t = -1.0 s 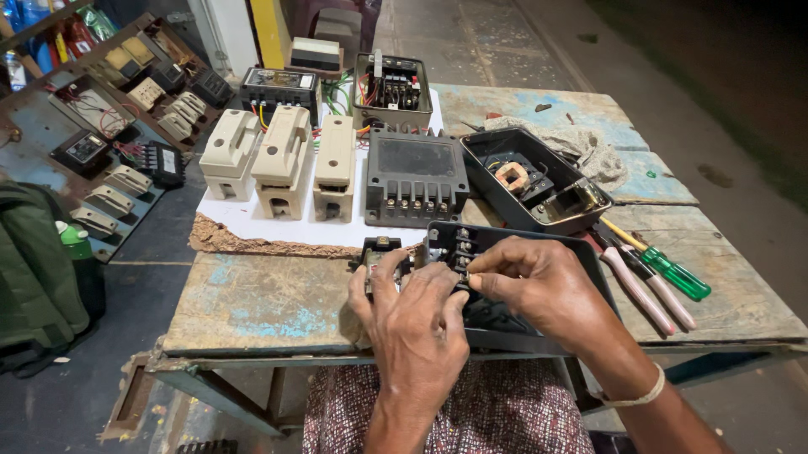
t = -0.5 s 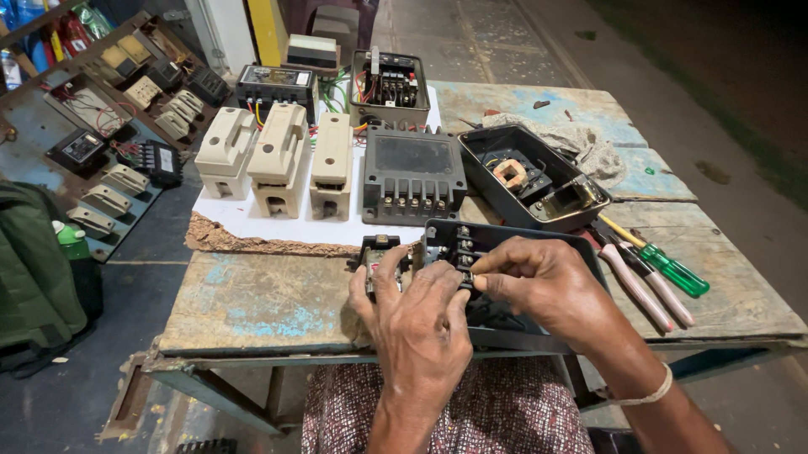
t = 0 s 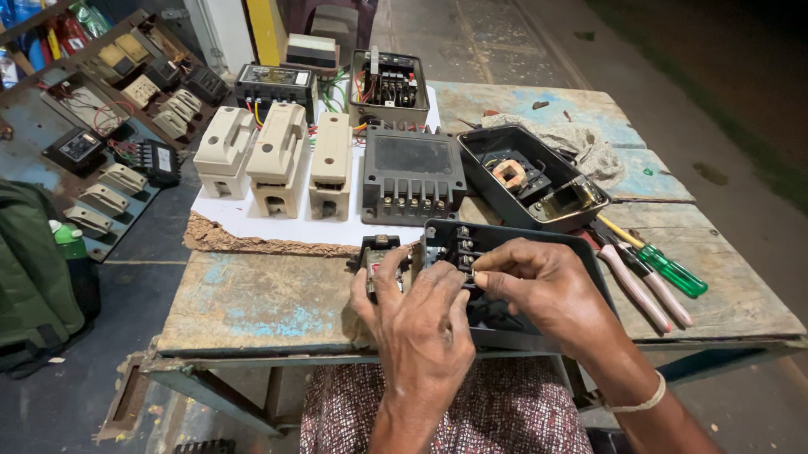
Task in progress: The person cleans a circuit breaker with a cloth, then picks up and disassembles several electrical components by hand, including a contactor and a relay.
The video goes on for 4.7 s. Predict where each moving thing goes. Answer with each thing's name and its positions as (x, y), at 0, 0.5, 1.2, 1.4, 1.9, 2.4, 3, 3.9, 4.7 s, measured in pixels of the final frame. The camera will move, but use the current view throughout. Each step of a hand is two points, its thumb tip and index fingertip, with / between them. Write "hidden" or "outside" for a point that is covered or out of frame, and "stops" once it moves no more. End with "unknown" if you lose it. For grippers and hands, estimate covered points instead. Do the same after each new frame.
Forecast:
left hand: (465, 297)/(465, 281) (468, 299)/(469, 278) (473, 300)/(478, 277) (473, 299)/(479, 275) (475, 299)/(481, 276) (474, 299)/(480, 277) (473, 296)/(475, 278) stops
right hand: (481, 280)/(477, 270) (488, 283)/(482, 274) (493, 281)/(487, 271) (495, 282)/(488, 271) (495, 281)/(491, 267) (494, 279)/(491, 269) (492, 280)/(493, 275) (485, 259)/(509, 281) (490, 270)/(506, 276)

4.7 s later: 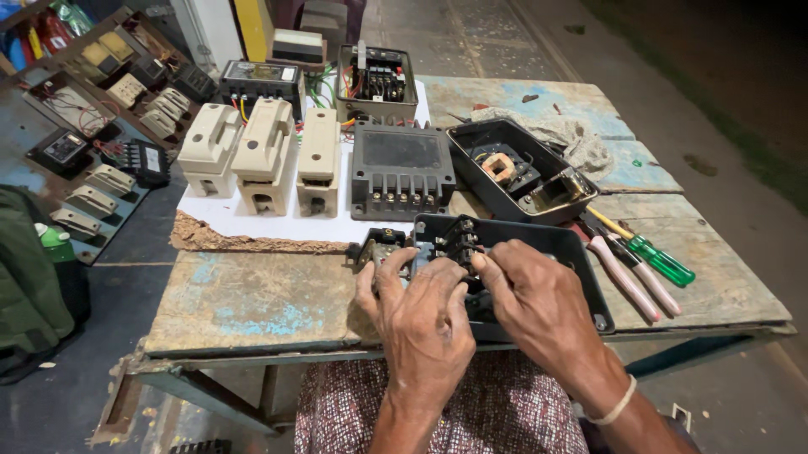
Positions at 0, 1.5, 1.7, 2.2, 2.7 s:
right hand: (479, 262)/(495, 268) (477, 232)/(483, 230) (482, 223)/(498, 243) (486, 251)/(484, 241) (480, 252)/(486, 250)

